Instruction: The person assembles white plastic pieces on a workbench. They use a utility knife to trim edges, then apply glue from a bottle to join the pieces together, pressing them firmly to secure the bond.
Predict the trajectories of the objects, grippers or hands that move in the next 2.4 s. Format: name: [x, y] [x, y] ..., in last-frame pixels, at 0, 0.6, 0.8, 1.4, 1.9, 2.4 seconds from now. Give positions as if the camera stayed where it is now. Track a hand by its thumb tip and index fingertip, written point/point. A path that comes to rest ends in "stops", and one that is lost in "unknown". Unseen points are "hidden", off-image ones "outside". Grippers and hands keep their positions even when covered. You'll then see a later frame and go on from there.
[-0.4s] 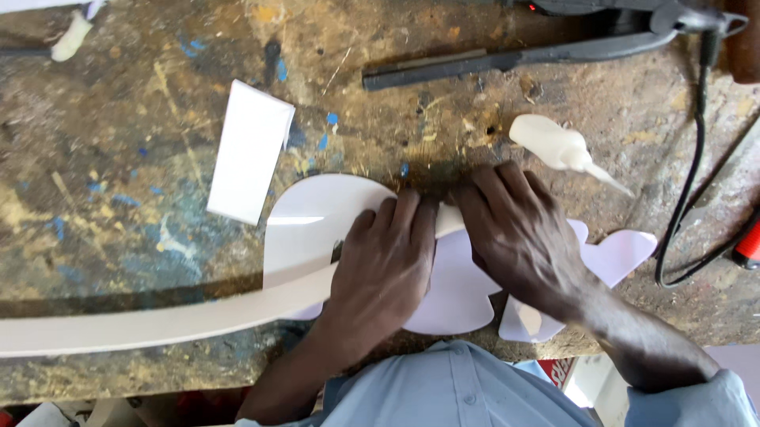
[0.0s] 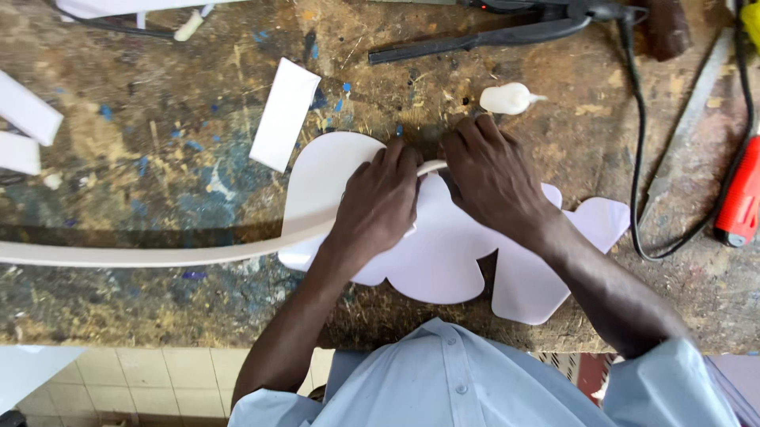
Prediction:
small white glue bottle: [507, 98] [510, 98] [544, 121] [498, 227] [468, 229] [467, 228]
left hand: [421, 175]/[414, 169] [410, 180]/[415, 163] [408, 178]/[412, 162] [405, 178]/[407, 153] [406, 183]/[405, 156] [403, 176]/[403, 150]
right hand: [449, 172]/[453, 148] [490, 122]/[510, 87] [529, 137]/[541, 96] [486, 234]/[499, 224] [461, 231]/[464, 223] [466, 231]/[464, 226]

